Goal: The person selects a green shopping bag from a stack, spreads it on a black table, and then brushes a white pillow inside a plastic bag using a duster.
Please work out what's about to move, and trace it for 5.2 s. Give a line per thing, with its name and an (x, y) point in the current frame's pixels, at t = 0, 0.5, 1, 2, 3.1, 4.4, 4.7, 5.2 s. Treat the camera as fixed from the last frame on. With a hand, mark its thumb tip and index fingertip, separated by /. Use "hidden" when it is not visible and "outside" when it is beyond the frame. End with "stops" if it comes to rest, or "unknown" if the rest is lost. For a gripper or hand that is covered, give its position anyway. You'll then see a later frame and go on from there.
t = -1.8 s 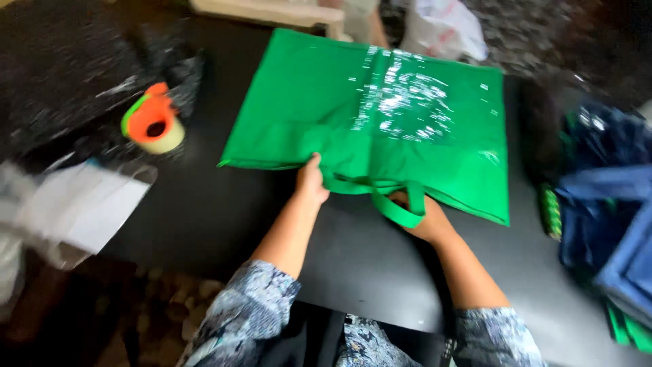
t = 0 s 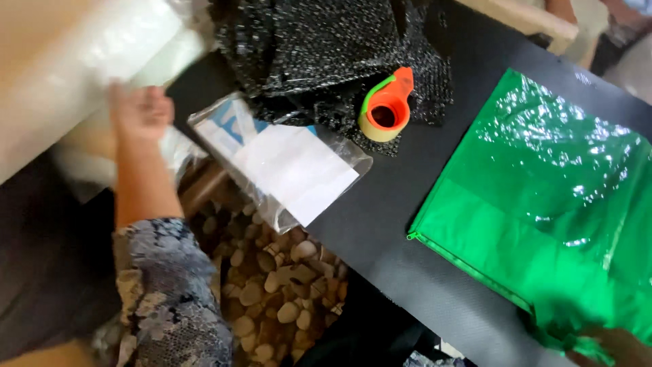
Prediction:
green shopping bag: (555, 209) (569, 225) (591, 235) (526, 323) (599, 357) stops
white pillow in plastic wrap: (66, 66) (141, 50) (259, 102) (647, 271) (625, 252) outside outside outside
left hand: (117, 84)/(147, 88) (94, 91)/(106, 80) unknown
right hand: (600, 331)/(609, 304) outside/(604, 351) (556, 354)/(567, 337) outside outside outside outside outside

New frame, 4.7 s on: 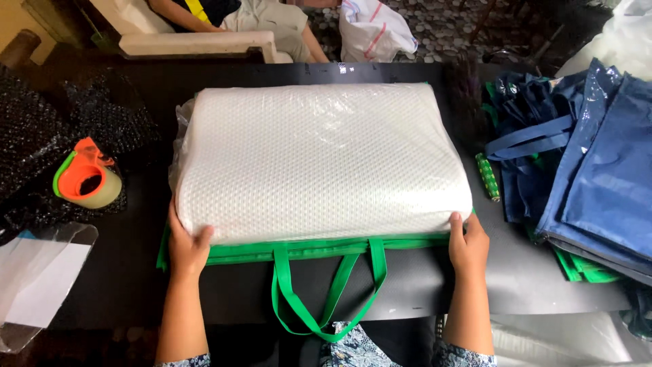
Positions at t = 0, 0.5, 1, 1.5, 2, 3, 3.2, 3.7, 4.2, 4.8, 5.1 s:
white pillow in plastic wrap: (321, 163) (321, 161) (324, 161) (327, 160) (313, 175) (310, 177) (312, 173) (318, 169) stops
feather duster with green handle: (472, 122) (472, 122) (482, 95) (304, 189) (311, 107) (305, 111) (321, 95) (396, 95) (358, 169) (360, 170) (422, 93)
left hand: (215, 224)/(172, 198) (162, 194)/(142, 169) (179, 149)/(205, 153) (189, 159)/(197, 161) (186, 164)/(188, 163) (187, 159)/(184, 160) (183, 159)/(186, 161) stops
right hand: (455, 214)/(463, 210) (488, 186)/(507, 174) (494, 143)/(487, 151) (388, 155)/(378, 149) (380, 138)/(381, 125) (378, 137)/(379, 130) (392, 131)/(394, 124) (461, 137)/(465, 134) (454, 163)/(456, 153) (457, 160)/(461, 151) (473, 137)/(481, 133)

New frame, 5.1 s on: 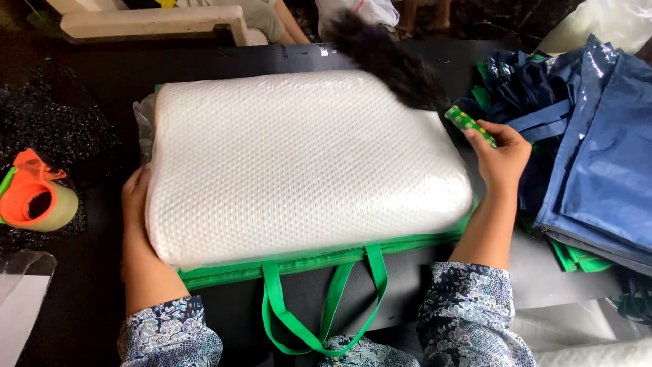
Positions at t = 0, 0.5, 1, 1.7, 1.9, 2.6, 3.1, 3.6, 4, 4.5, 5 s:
white pillow in plastic wrap: (304, 166) (302, 166) (307, 165) (307, 163) (305, 162) (283, 172) (269, 168) (283, 172) (284, 171) (277, 171) (270, 174)
feather duster with green handle: (413, 82) (440, 165) (447, 129) (448, 155) (446, 136) (297, 61) (403, 81) (292, 92) (390, 80) (387, 85) (242, 136)
left hand: (148, 168)/(153, 165) (149, 166)/(155, 164) (149, 166)/(158, 172) (148, 166)/(155, 163) (149, 166)/(157, 164) (147, 162)/(148, 154) (146, 161)/(147, 154) (144, 164)/(147, 159) (146, 163)/(149, 159) (144, 163)/(147, 159) (95, 179)/(126, 162)
right hand: (468, 130)/(478, 126) (550, 138)/(539, 143) (562, 144)/(542, 146) (552, 149)/(534, 153) (543, 154)/(530, 157) (379, 126)/(387, 106) (430, 88)/(441, 82) (359, 103)/(364, 94) (401, 90)/(406, 86) (413, 92)/(421, 87) (347, 138)/(347, 123)

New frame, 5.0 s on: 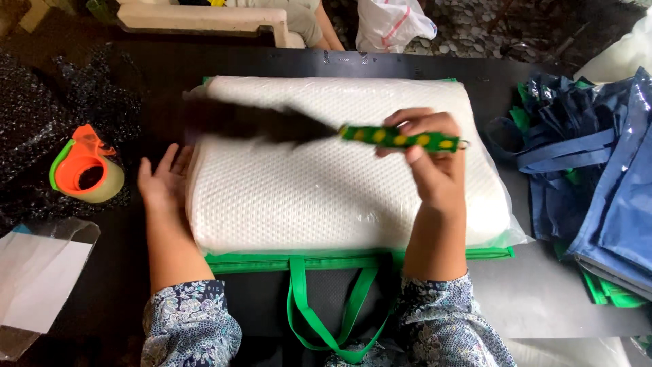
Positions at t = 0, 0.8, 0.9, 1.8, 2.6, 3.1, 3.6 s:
feather duster with green handle: (311, 128) (287, 186) (282, 160) (283, 116) (531, 120) (563, 183) (557, 202)
left hand: (148, 157)/(175, 145) (128, 172)/(147, 154) (128, 172)/(147, 154) (129, 166)/(152, 152) (141, 159)/(165, 147) (146, 157)/(167, 146) (150, 155)/(170, 145)
right hand: (414, 141)/(411, 127) (385, 168)/(377, 149) (369, 157)/(364, 138) (371, 139)/(369, 124) (595, 148)/(603, 129) (631, 239)/(650, 208) (597, 214)/(622, 189)

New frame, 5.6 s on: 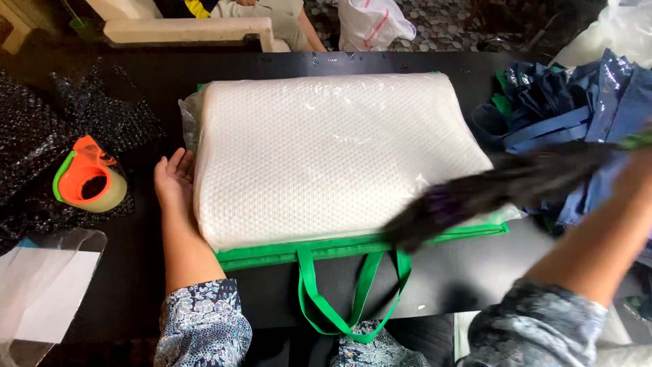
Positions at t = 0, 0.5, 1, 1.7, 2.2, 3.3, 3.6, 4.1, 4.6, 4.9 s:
white pillow in plastic wrap: (338, 159) (338, 159) (338, 159) (338, 159) (338, 159) (358, 205) (343, 147) (335, 131) (335, 147) (338, 145)
feather duster with green handle: (525, 181) (374, 183) (527, 203) (512, 198) (648, 189) (537, 214) (537, 214) (537, 214) (533, 201) (542, 189)
left hand: (163, 155)/(180, 148) (163, 158)/(181, 148) (165, 155)/(184, 147) (165, 157)/(181, 149) (163, 158)/(172, 150) (71, 273)/(116, 224) (145, 217)/(55, 175) (191, 177)/(188, 178) (172, 189)/(172, 179) (174, 185)/(191, 169)
right hand: outside/(640, 87) (486, 131)/(476, 127) outside (646, 153)/(634, 150) outside (580, 229)/(592, 198) (568, 206)/(600, 152) (479, 174)/(475, 175) (542, 257)/(572, 248) (553, 257)/(562, 248)

